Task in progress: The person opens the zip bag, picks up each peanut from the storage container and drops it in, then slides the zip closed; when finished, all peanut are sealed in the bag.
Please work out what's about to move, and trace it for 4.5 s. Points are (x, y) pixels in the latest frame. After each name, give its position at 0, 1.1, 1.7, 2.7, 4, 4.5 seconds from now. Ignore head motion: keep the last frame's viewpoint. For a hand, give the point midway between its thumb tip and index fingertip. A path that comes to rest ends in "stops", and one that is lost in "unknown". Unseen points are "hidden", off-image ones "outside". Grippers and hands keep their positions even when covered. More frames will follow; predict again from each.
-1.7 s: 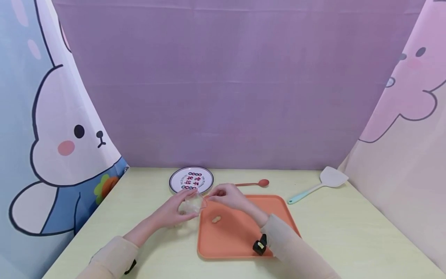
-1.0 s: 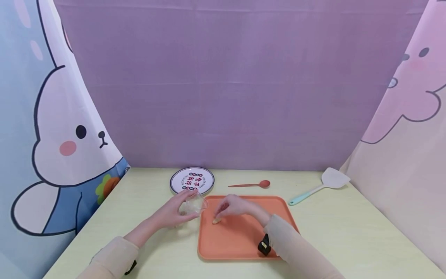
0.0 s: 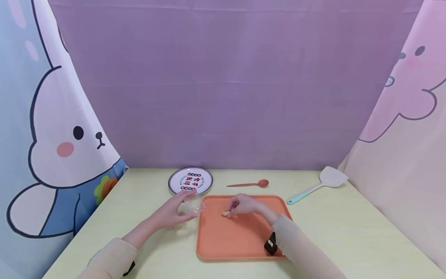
peanut in shell: (226, 213) (230, 214) (231, 210) (204, 201) hidden hidden
right hand: (227, 216) (229, 215) (230, 212) (203, 203) (205, 206) (200, 215)

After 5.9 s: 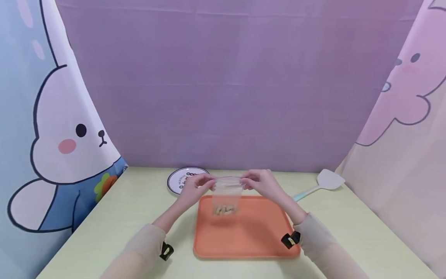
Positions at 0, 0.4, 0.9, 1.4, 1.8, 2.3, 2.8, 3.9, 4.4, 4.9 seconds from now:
clear plastic zip bag: (226, 196) (236, 196) (234, 194) (235, 200) (236, 200) (235, 202) (231, 200) (223, 197) (189, 199) hidden
left hand: (215, 181) (224, 183) (227, 182) (227, 184) (227, 186) (223, 188) (218, 186) (208, 183) (175, 181) unknown
right hand: (239, 181) (247, 182) (235, 179) (230, 184) (231, 186) (235, 187) (241, 187) (235, 181) (202, 182) unknown

